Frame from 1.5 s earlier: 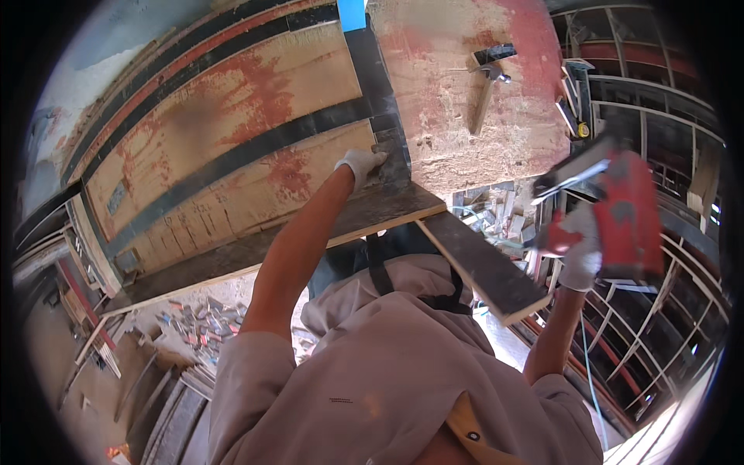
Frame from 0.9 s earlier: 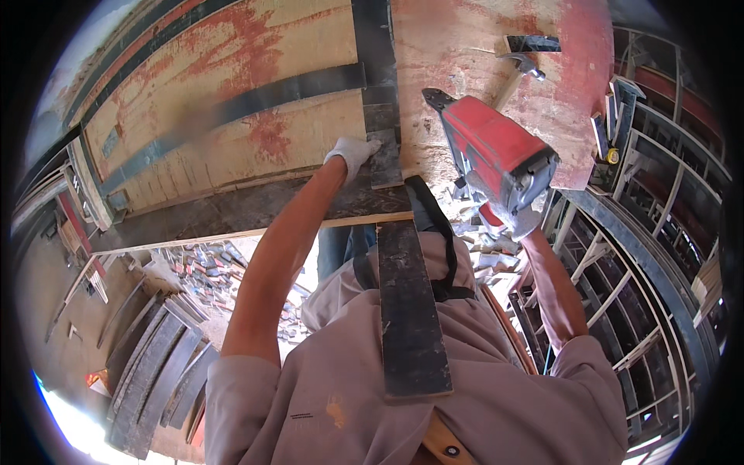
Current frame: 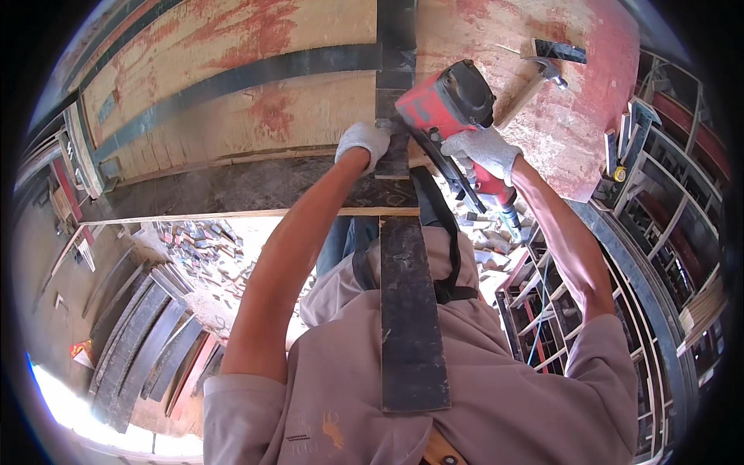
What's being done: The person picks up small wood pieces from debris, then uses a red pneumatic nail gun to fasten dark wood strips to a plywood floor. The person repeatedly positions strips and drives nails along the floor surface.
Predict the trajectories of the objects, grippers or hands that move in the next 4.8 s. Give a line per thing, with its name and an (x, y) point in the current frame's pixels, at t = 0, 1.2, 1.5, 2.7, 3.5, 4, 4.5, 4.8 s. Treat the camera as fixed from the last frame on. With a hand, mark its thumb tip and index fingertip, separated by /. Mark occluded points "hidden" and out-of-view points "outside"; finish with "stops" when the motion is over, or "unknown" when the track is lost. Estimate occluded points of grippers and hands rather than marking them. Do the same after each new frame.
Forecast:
red pneumatic nail gun: (456, 126) (469, 118) (456, 116) (474, 105) (454, 135) (456, 138) (490, 141) (480, 215)
left hand: (388, 131)/(374, 141) (389, 140)/(375, 151) (384, 138)/(372, 147) (378, 138)/(373, 130) (420, 319)/(422, 296) (425, 321)/(421, 297) (423, 299)/(428, 286) (418, 301)/(426, 284)
right hand: (444, 146)/(444, 143) (459, 139)/(463, 149) (447, 136)/(456, 143) (468, 124)/(479, 131) (465, 162)/(478, 166) (472, 160)/(474, 164) (502, 153)/(507, 164) (449, 227)/(448, 216)

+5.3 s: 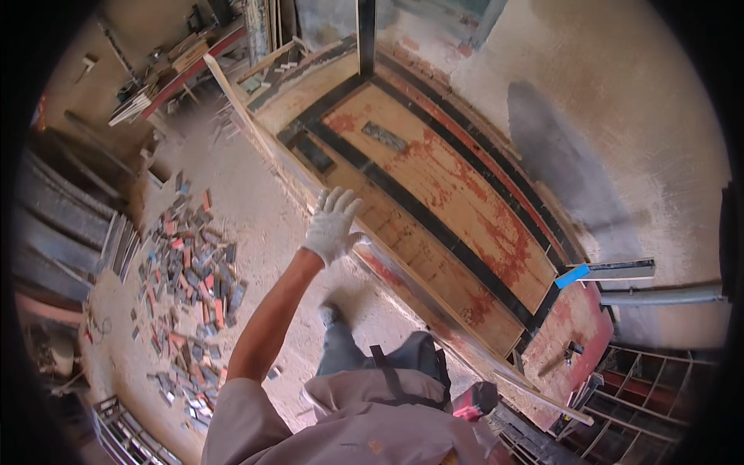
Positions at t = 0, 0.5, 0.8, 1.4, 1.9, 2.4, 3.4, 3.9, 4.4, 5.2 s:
red pneumatic nail gun: (474, 403) (441, 212) (420, 191) (408, 168) (379, 95) (381, 95) (430, 127) (430, 127) (430, 127) (432, 139)
small gray mottled wood strip: (385, 137) (385, 137) (385, 137) (385, 137) (385, 137) (385, 137) (385, 137) (377, 91) stops
left hand: (363, 235)/(359, 200) (341, 226)/(338, 208) (341, 200)/(335, 198) (363, 86)/(356, 75) (367, 90)/(359, 79) (374, 90)/(361, 79) (369, 92)/(358, 77) (369, 84)/(362, 74) (369, 96)/(364, 77) (367, 94)/(363, 76)
right hand: (455, 419)/(457, 417) (448, 240)/(454, 236) (422, 212)/(435, 210) (393, 203)/(417, 195) (369, 134)/(380, 117) (370, 134)/(382, 118) (385, 156)/(395, 140) (373, 104)/(382, 91) (375, 93)/(379, 85) (424, 164)/(433, 173)

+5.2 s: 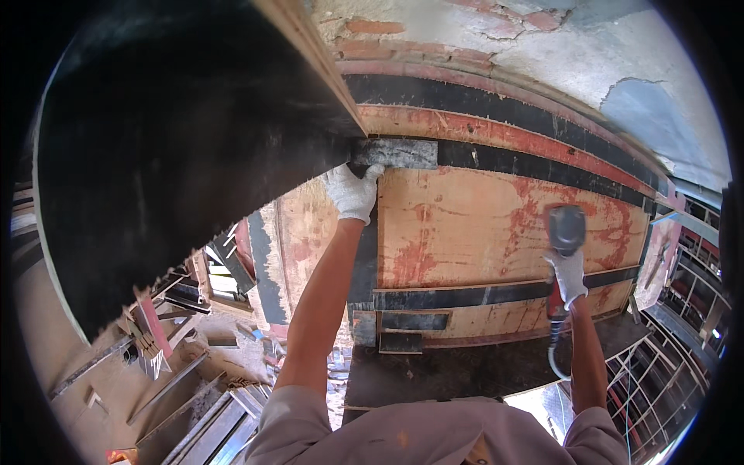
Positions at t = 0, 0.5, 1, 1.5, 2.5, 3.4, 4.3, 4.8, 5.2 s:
red pneumatic nail gun: (564, 253) (426, 180) (424, 174) (473, 200) (504, 204) (502, 195) (536, 263) (506, 350) (504, 355)
small black wood strip: (414, 321) (414, 321) (414, 321) (414, 321) (414, 321) (414, 321) (414, 321) (422, 318) (434, 293)
left hand: (381, 167)/(343, 141) (379, 168)/(348, 145) (386, 169)/(355, 148) (394, 164)/(352, 144) (388, 162)/(343, 142) (388, 161)/(342, 142) (383, 160)/(348, 148) (415, 327)/(427, 311) (426, 304)/(424, 281)
right hand: (546, 253)/(551, 242) (411, 194)/(419, 213) (406, 194)/(410, 199) (456, 217)/(457, 233) (487, 220)/(485, 221) (481, 207)/(475, 201) (516, 280)/(512, 276) (509, 353)/(510, 343) (502, 355)/(505, 347)

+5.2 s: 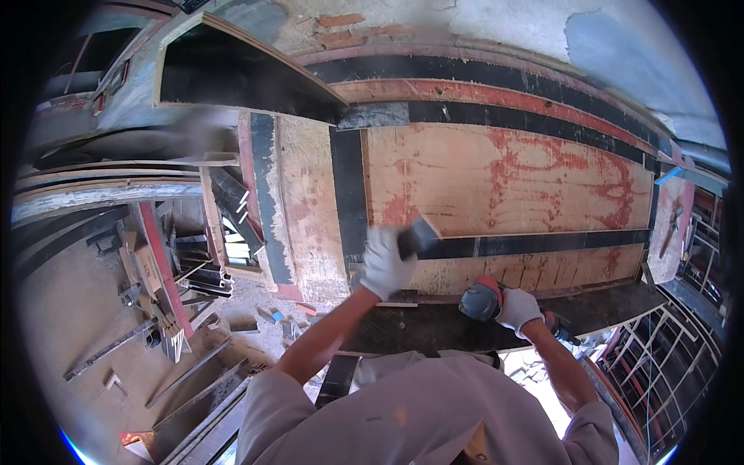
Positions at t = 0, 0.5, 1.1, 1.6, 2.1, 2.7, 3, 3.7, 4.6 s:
red pneumatic nail gun: (496, 305) (490, 299) (490, 300) (430, 220) (386, 190) (398, 187) (397, 188) (408, 174) (392, 156)
small black wood strip: (415, 238) (342, 129) (339, 124) (346, 120) (341, 121) (342, 120) (341, 120) stops
left hand: (410, 253)/(403, 227) (360, 131)/(333, 130) (355, 129)/(319, 122) (359, 128)/(347, 105) (351, 132)/(343, 107) (349, 131)/(344, 110) (355, 128)/(344, 110) (299, 93)/(290, 57) (223, 76)/(212, 56)
right hand: (499, 311)/(503, 304) (495, 306)/(501, 299) (491, 310)/(498, 305) (432, 237)/(430, 203) (391, 205)/(386, 178) (404, 197)/(398, 171) (402, 198)/(397, 176) (416, 190)/(404, 153) (400, 165)/(390, 139)

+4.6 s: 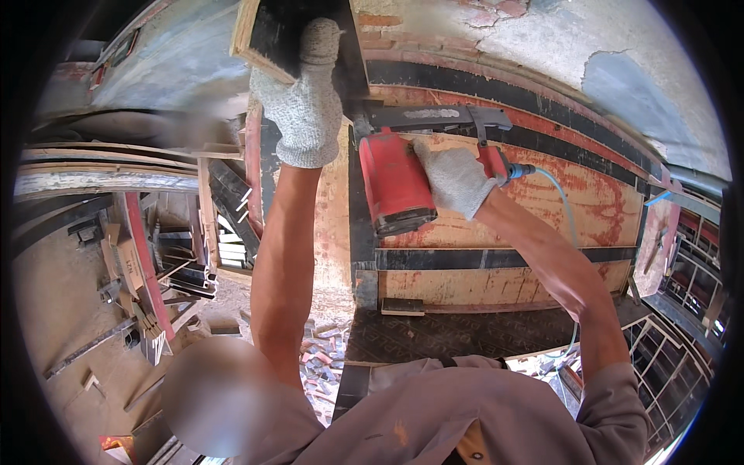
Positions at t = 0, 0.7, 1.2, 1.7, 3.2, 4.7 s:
red pneumatic nail gun: (421, 165) (423, 168) (426, 172) (505, 190) (478, 266) (479, 269)
left hand: (273, 48)/(259, 26) (285, 42)/(263, 23) (308, 35)/(275, 16) (358, 88)/(315, 60) (466, 355)/(446, 311) (462, 360)/(445, 322)
right hand: (428, 175)/(419, 148) (430, 184)/(420, 147) (429, 185)/(424, 148) (518, 193)/(483, 194) (453, 280)/(471, 283) (443, 262)/(443, 251)

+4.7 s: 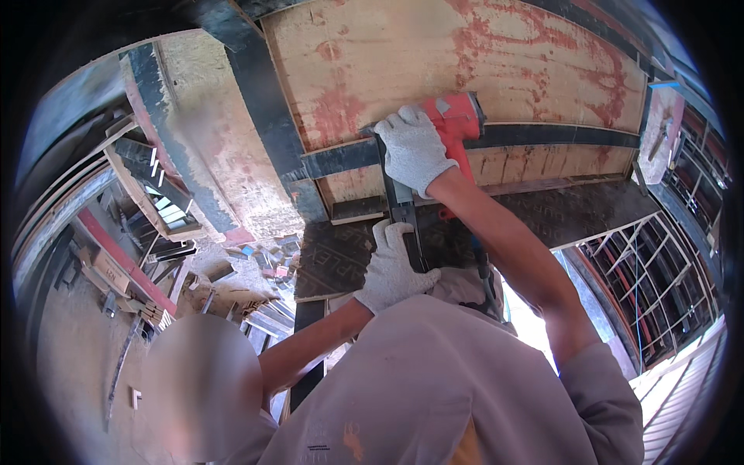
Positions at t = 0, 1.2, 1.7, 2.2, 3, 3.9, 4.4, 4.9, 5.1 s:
red pneumatic nail gun: (439, 151) (440, 154) (541, 174) (592, 355) (564, 347) (638, 303) (671, 250) (670, 203) (671, 190)
left hand: (436, 273)/(406, 227) (438, 272)/(407, 226) (454, 269)/(419, 223) (495, 379)/(527, 342) (531, 351)/(536, 355) (648, 286)/(642, 279) (668, 248)/(663, 245) (670, 211)/(664, 210) (670, 199)/(665, 200)
right hand: (391, 148)/(387, 134) (446, 144)/(437, 161) (545, 188)/(522, 177) (579, 364)/(581, 347) (564, 344)/(558, 348) (639, 307)/(637, 309) (672, 248)/(671, 250) (670, 195)/(669, 195) (670, 183)/(667, 180)

